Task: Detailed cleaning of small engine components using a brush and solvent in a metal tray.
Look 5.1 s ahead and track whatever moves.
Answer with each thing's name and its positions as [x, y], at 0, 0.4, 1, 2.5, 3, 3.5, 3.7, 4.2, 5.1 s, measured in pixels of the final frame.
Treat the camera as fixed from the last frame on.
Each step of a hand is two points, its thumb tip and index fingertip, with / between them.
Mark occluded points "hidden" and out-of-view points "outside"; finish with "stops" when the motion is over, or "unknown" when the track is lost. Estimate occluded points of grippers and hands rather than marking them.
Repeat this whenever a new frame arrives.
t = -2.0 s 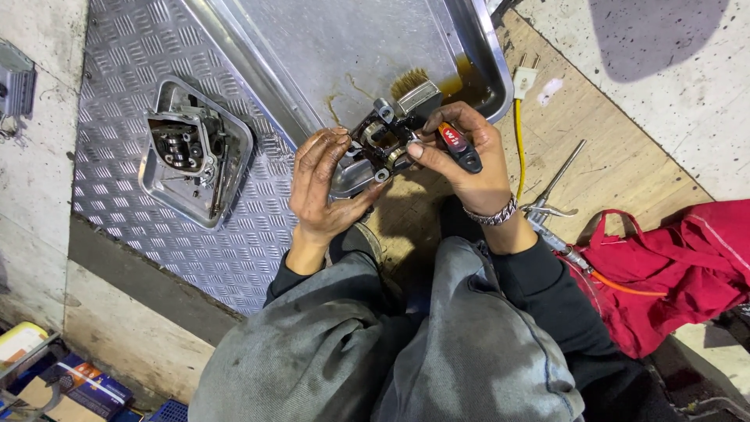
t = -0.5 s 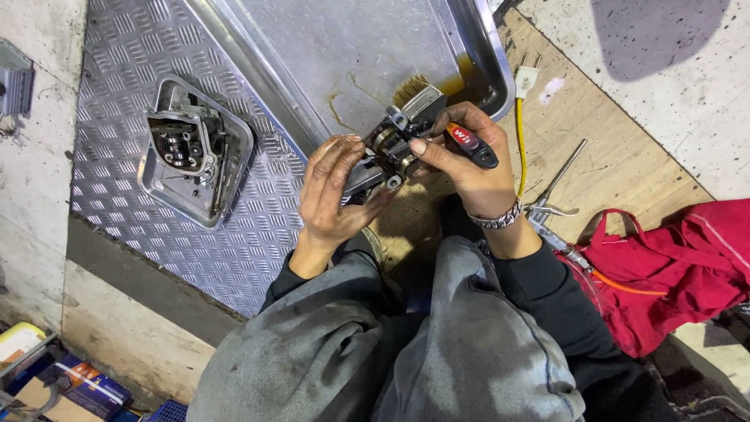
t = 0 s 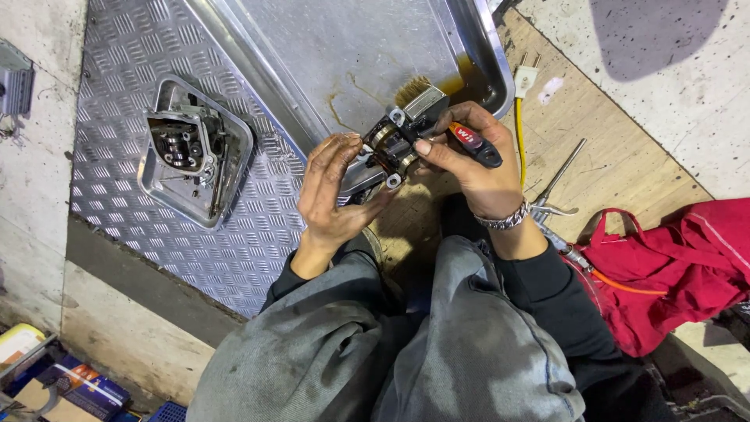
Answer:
dark metal rocker arm assembly: [393, 148] [392, 151] [388, 150] [396, 158] [392, 157] [370, 141] [369, 139] [376, 135] [364, 135]
paintbrush with black and red handle: [446, 122] [448, 125] [446, 126] [445, 125] [444, 127] [460, 105] [452, 103] [468, 115] [405, 143]
left hand: [394, 185]/[356, 149] [395, 188]/[356, 152] [393, 190]/[353, 152] [398, 193]/[367, 165] [396, 195]/[363, 161] [375, 180]/[326, 145] [375, 181]/[329, 144] [380, 169]/[351, 126] [368, 165]/[348, 126]
right hand: [416, 140]/[437, 130] [415, 146]/[434, 133] [412, 148]/[433, 135] [417, 141]/[439, 133] [419, 141]/[439, 132] [429, 136]/[449, 122] [443, 129]/[446, 121] [467, 126]/[469, 103] [403, 144]/[400, 144]

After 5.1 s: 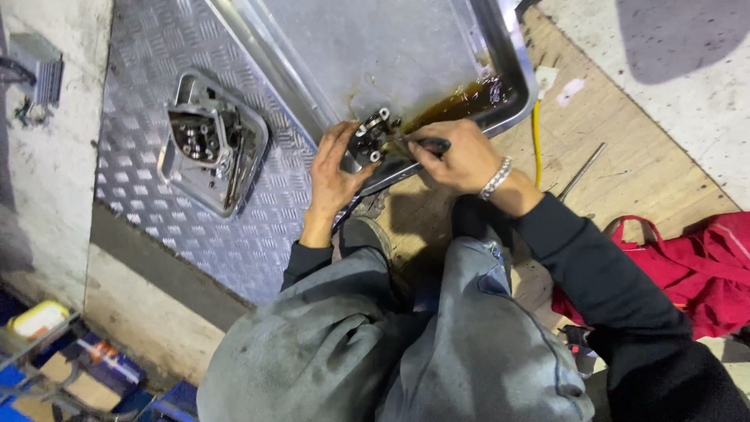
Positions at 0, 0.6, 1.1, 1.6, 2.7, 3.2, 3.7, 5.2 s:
paintbrush with black and red handle: [415, 144] [409, 140] [411, 131] [413, 126] [427, 137] [398, 119] [390, 102] [402, 132]
right hand: [413, 145]/[410, 145] [408, 146]/[413, 148] [406, 135]/[407, 137] [404, 136]/[407, 133] [425, 139]/[431, 141] [397, 121]/[397, 130] [385, 93]/[383, 104] [401, 144]/[403, 135]

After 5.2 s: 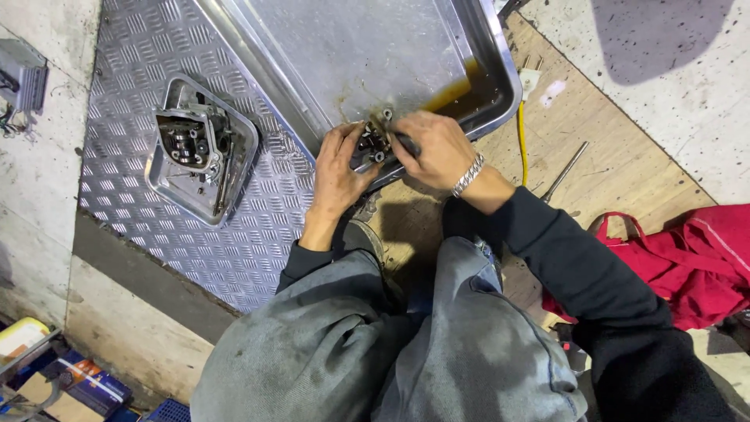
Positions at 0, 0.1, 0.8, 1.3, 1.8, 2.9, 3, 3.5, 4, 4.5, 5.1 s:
dark metal rocker arm assembly: [376, 138] [379, 137] [379, 138] [362, 151] [367, 152] [374, 142] [372, 146] [361, 142] [362, 135] [380, 130] [380, 136]
paintbrush with black and red handle: [395, 134] [401, 143] [406, 132] [476, 114] [387, 145] [390, 161] [390, 170] [453, 110] [444, 112] stops
left hand: [378, 165]/[364, 129] [379, 166]/[365, 129] [378, 167]/[366, 131] [363, 179]/[342, 143] [372, 178]/[354, 142] [375, 173]/[356, 135] [376, 172]/[354, 136] [370, 171]/[338, 138] [372, 171]/[332, 132] [383, 180]/[339, 139] [384, 180]/[340, 143]
right hand: [394, 145]/[396, 136] [397, 152]/[400, 144] [400, 133]/[404, 134] [469, 116]/[469, 111] [386, 149]/[384, 146] [390, 170]/[390, 164] [389, 175]/[388, 171] [467, 137]/[453, 128] [418, 145]/[431, 126] [387, 164]/[395, 164] [378, 166]/[393, 171]

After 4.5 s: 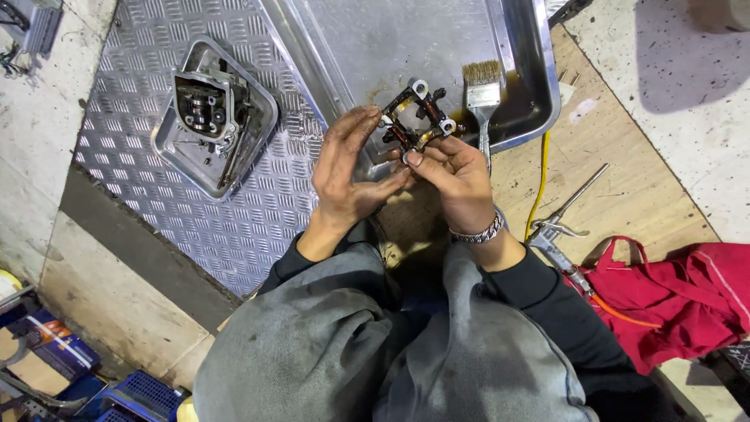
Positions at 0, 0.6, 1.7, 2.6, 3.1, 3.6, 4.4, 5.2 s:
dark metal rocker arm assembly: [416, 120] [419, 125] [422, 129] [425, 137] [398, 144] [401, 149] [406, 147] [408, 153]
left hand: [414, 171]/[377, 122] [416, 170]/[380, 126] [416, 170]/[382, 129] [422, 179]/[390, 139] [416, 167]/[377, 119] [429, 177]/[385, 117] [427, 176]/[390, 118] [424, 177]/[397, 132]
right hand: [415, 156]/[423, 157] [411, 156]/[424, 163] [418, 152]/[429, 161] [427, 146]/[430, 138] [411, 163]/[414, 127] [431, 151]/[414, 142] [452, 147]/[432, 151] [429, 145]/[426, 140]

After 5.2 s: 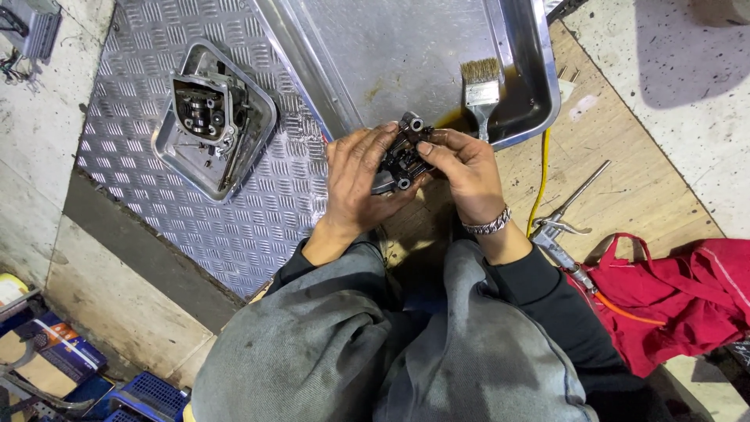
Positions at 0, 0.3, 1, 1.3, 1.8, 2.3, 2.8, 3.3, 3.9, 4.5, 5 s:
dark metal rocker arm assembly: [407, 151] [408, 152] [410, 152] [410, 151] [410, 145] [365, 132] [355, 138] [355, 146] [466, 123] [475, 126] [514, 115]
paintbrush with black and red handle: [482, 108] [482, 108] [482, 108] [482, 108] [482, 108] [480, 119] [491, 84] [505, 99] [564, 115] [574, 115] [572, 113]
left hand: [423, 175]/[394, 131] [425, 176]/[398, 131] [422, 176]/[401, 133] [422, 177]/[399, 133] [424, 175]/[390, 110] [362, 149]/[342, 122] [362, 158]/[327, 123] [366, 164]/[324, 126] [433, 130]/[487, 98] [457, 110]/[490, 104] [485, 123]/[519, 108]
right hand: [427, 144]/[424, 138] [430, 143]/[428, 141] [425, 138]/[424, 140] [425, 141]/[425, 140] [433, 141]/[430, 145] [483, 130]/[497, 123] [489, 126]/[510, 109] [503, 133]/[519, 123] [554, 144]/[579, 123] [561, 141]/[588, 120] [558, 135]/[585, 120]

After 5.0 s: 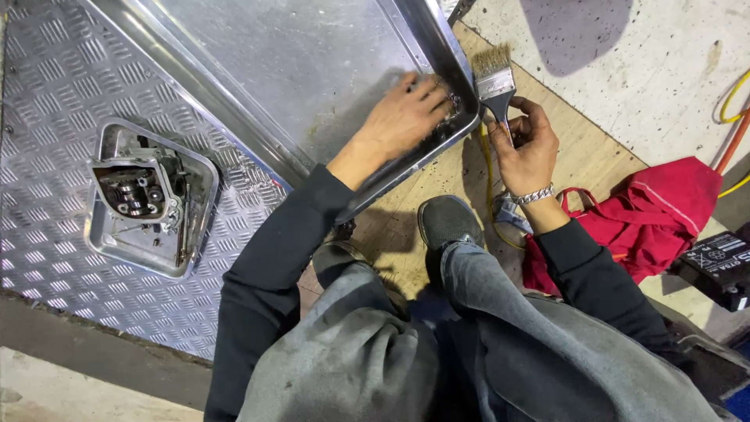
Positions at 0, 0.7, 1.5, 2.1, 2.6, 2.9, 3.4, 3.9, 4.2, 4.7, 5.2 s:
dark metal rocker arm assembly: [446, 113] [400, 131] [413, 126] [413, 126] [422, 122] [433, 116] [436, 114] [434, 126] [407, 132] [435, 132] [431, 134]
paintbrush with black and red handle: [497, 100] [493, 101] [496, 100] [494, 102] [487, 108] [487, 108] [485, 109] [493, 104] [492, 105] [493, 106] [480, 115]
left hand: [423, 126]/[449, 106] [396, 160]/[387, 113] [394, 132]/[389, 122] [393, 140]/[384, 119] [418, 151]/[401, 110] [429, 146]/[414, 105] [434, 143]/[419, 104] [441, 150]/[416, 121] [425, 135]/[416, 125] [428, 170]/[424, 146] [430, 167]/[423, 147]
right hand: [492, 121]/[509, 103] [490, 128]/[507, 103] [491, 127]/[509, 101] [491, 127]/[508, 103] [482, 135]/[502, 109] [482, 134]/[501, 109] [481, 134]/[499, 109] [486, 130]/[507, 106] [485, 130]/[506, 107] [486, 132]/[507, 108] [479, 141]/[499, 115]

